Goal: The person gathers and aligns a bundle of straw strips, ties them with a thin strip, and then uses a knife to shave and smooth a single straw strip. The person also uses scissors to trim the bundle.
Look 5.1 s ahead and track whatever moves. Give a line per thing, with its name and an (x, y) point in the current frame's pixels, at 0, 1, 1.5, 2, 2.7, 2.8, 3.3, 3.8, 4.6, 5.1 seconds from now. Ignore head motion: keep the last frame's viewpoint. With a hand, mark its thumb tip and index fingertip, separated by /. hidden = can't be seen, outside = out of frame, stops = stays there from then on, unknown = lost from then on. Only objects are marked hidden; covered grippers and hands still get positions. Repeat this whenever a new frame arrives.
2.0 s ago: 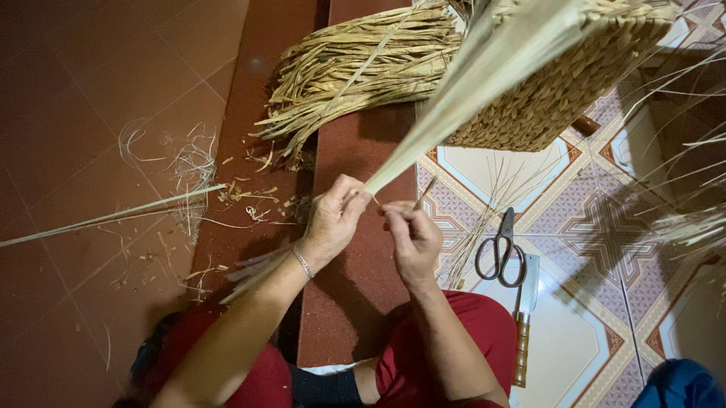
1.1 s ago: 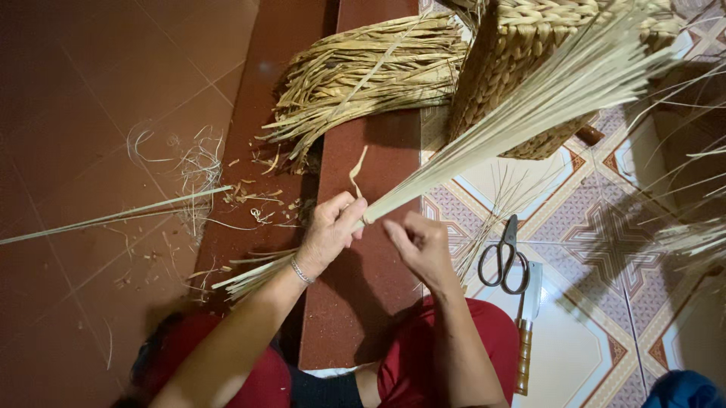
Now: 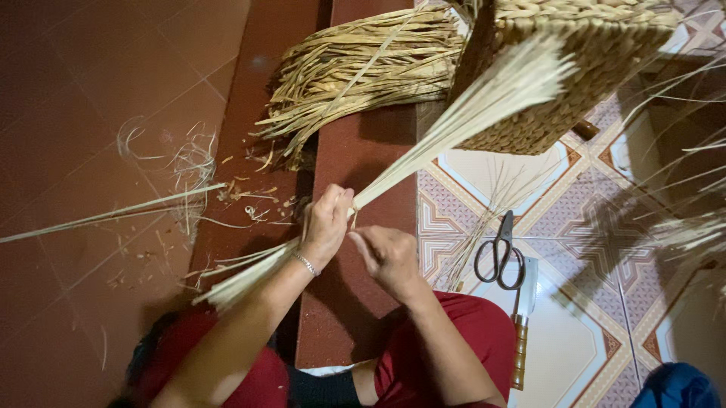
bundle of pale straw strips: (365, 196) (375, 202) (401, 211) (391, 208) (412, 215) (418, 211) (433, 215) (425, 213) (429, 218) (422, 223)
thin tan tying strip: (353, 216) (361, 223) (365, 223) (356, 225) (397, 231) (400, 226) hidden hidden hidden hidden
left hand: (350, 194)/(347, 201) (357, 220)/(361, 220) (357, 219)/(358, 215) (338, 230)/(340, 222) (382, 232)/(384, 226) (383, 230)/(384, 226) (400, 221)/(402, 214) (397, 220)/(386, 218) (386, 235)/(378, 240) (386, 244)/(386, 234)
right hand: (352, 236)/(357, 237) (358, 240)/(367, 208) (382, 235)/(383, 219) (372, 236)/(374, 223) (393, 231)/(396, 218) (398, 230)/(402, 214) (402, 227)/(411, 203) (401, 222)/(407, 197) (394, 244)/(404, 210) (397, 234)/(406, 206)

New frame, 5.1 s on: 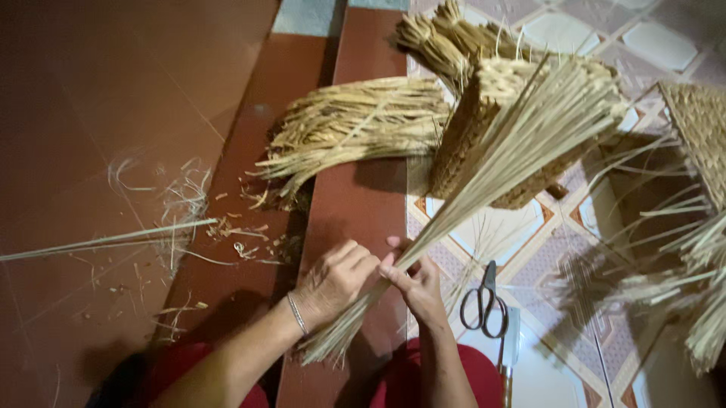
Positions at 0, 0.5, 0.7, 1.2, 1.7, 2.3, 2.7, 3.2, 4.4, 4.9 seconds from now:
bundle of pale straw strips: (406, 258) (402, 258) (396, 258) (390, 258) (337, 262) (340, 280) (337, 274) (325, 270) (283, 245) (257, 248)
thin tan tying strip: hidden (388, 268) (382, 273) (372, 275) (316, 268) (317, 284) hidden hidden hidden hidden
black scissors: (485, 299) (485, 299) (485, 299) (485, 299) (485, 299) (485, 299) (485, 299) (485, 299) (505, 304) (460, 281)
left hand: (374, 273)/(374, 264) (365, 275)/(365, 277) (375, 266)/(368, 269) (368, 285)/(371, 272) (316, 277)/(324, 262) (314, 296)/(321, 279) (312, 288)/(314, 280) (303, 281)/(301, 275) (268, 253)/(264, 246) (240, 258)/(236, 251)
right hand: (383, 267)/(392, 242) (394, 259)/(394, 239) (384, 268)/(382, 246) (380, 264)/(375, 245) (551, 272)/(551, 258) (599, 304)/(599, 282) (586, 305)/(576, 296) (595, 324)/(575, 311) (499, 306)/(503, 286) (457, 291)/(456, 260)

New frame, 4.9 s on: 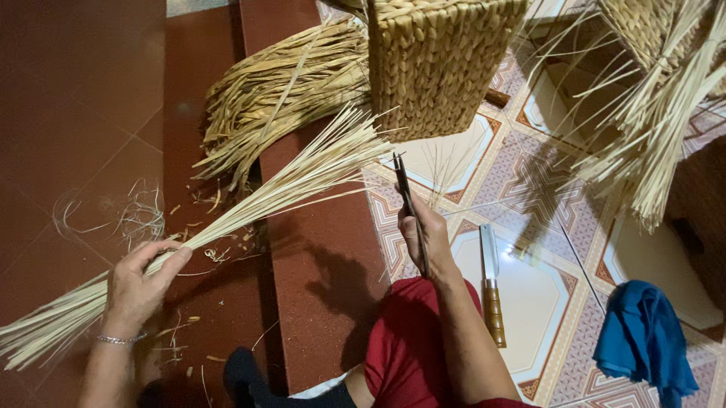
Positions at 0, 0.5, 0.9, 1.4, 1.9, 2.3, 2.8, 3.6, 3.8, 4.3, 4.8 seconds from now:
bundle of pale straw strips: (202, 239) (156, 257) (157, 267) (156, 269) (157, 269) (158, 271) (166, 270) (164, 270) (165, 268) (176, 271) (200, 270)
black scissors: (408, 206) (379, 199) (369, 210) (384, 209) (376, 222) (374, 221) (375, 217) (392, 222) (370, 230) (364, 231) (354, 244)
left hand: (186, 254)/(181, 249) (141, 276)/(135, 268) (136, 289)/(129, 280) (142, 288)/(133, 277) (142, 290)/(135, 282) (145, 292)/(138, 284) (151, 290)/(146, 282) (153, 291)/(146, 280) (152, 288)/(147, 279) (162, 286)/(161, 278) (178, 276)/(185, 284)
right hand: (403, 216)/(400, 187) (381, 207)/(371, 181) (364, 223)/(363, 181) (386, 211)/(370, 194) (360, 238)/(373, 196) (357, 232)/(368, 197) (367, 228)/(367, 207) (396, 223)/(376, 215) (375, 239)/(354, 226) (365, 236)/(350, 225) (350, 244)/(341, 235)

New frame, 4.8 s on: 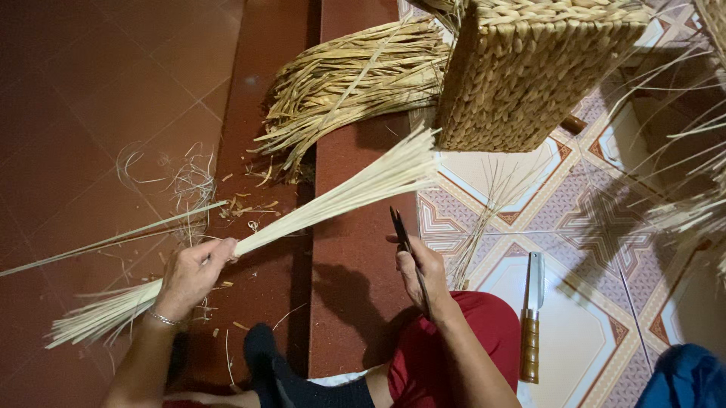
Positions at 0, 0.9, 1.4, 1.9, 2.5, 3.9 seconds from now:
bundle of pale straw strips: (250, 243) (252, 250) (255, 255) (260, 183) (203, 128) (365, 148)
black scissors: (406, 249) (458, 234) (458, 235) (398, 246) (380, 270) (358, 287)
left hand: (230, 244)/(234, 253) (228, 244)/(238, 264) (235, 246)/(241, 263) (256, 206)/(262, 203) (199, 134)/(229, 120) (372, 237)/(366, 175)
right hand: (402, 249)/(392, 238) (459, 234)/(455, 213) (464, 234)/(452, 223) (382, 252)/(394, 231) (366, 271)/(369, 248) (388, 316)/(393, 293)

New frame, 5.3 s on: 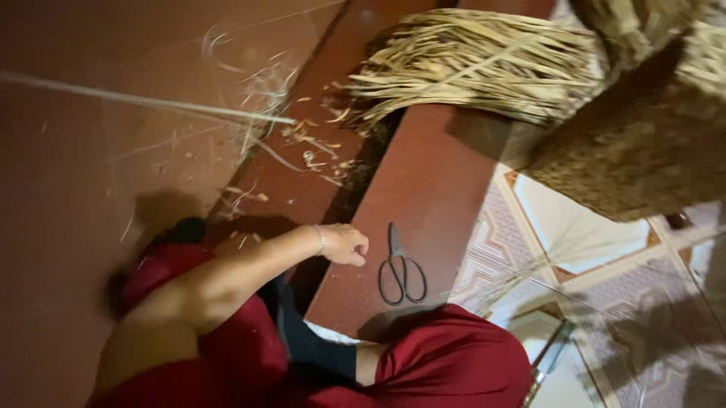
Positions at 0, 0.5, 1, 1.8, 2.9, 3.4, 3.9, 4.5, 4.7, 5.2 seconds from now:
wooden-handled knife: (543, 365) (543, 365) (543, 365) (543, 365) (543, 365) (543, 365) (543, 365) (538, 393) (534, 385) (549, 403)
long flat straw strip: (145, 100) (145, 100) (188, 78) (203, 92) (241, 189) (291, 227) (319, 287) (331, 304) (320, 303) (299, 348)
long thin straw strip: hidden hidden hidden (165, 63) (153, 115) (198, 120) stops
left hand: (362, 261)/(362, 250) (286, 186)/(287, 182) (260, 121)/(263, 96) (350, 135)/(343, 141) (299, 104)/(285, 92) (375, 251)/(377, 241) (392, 292)/(391, 289) (419, 304)/(418, 296) (422, 296)/(426, 286) (446, 331)/(441, 322)

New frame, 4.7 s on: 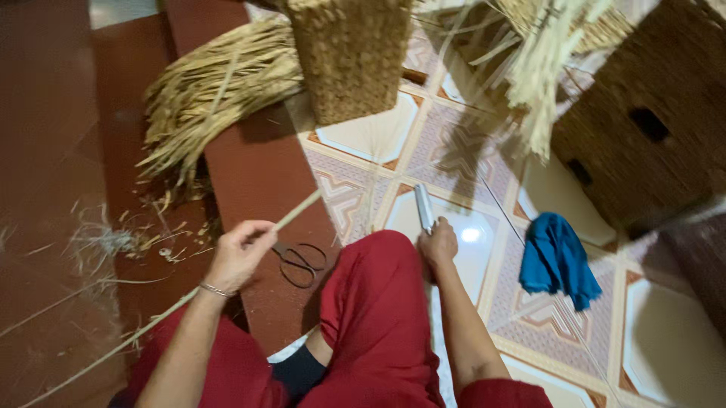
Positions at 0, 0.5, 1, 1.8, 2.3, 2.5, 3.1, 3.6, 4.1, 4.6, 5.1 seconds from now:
wooden-handled knife: (429, 230) (407, 221) (345, 231) (266, 317) (272, 287) (267, 277) (267, 232) (276, 191) (202, 316) (272, 134) (203, 322)
long flat straw strip: (187, 297) (175, 319) (253, 328) (221, 347) (205, 362) (194, 367) (165, 391) outside (166, 315) (160, 331) (186, 312)
left hand: (274, 234)/(276, 227) (287, 233)/(284, 232) (269, 323)/(275, 324) (216, 357)/(218, 351) (193, 393)/(194, 386) outside/(179, 402) outside outside (163, 338)/(169, 338) outside (179, 342)/(182, 340)
right hand: (421, 228)/(438, 216) (404, 214)/(394, 210) (336, 224)/(335, 219) (251, 322)/(246, 314) (257, 287)/(257, 281) (250, 277)/(253, 272) (251, 230)/(253, 224) (254, 186)/(255, 181) (178, 316)/(169, 305) (256, 132)/(246, 119) (180, 329)/(178, 318)

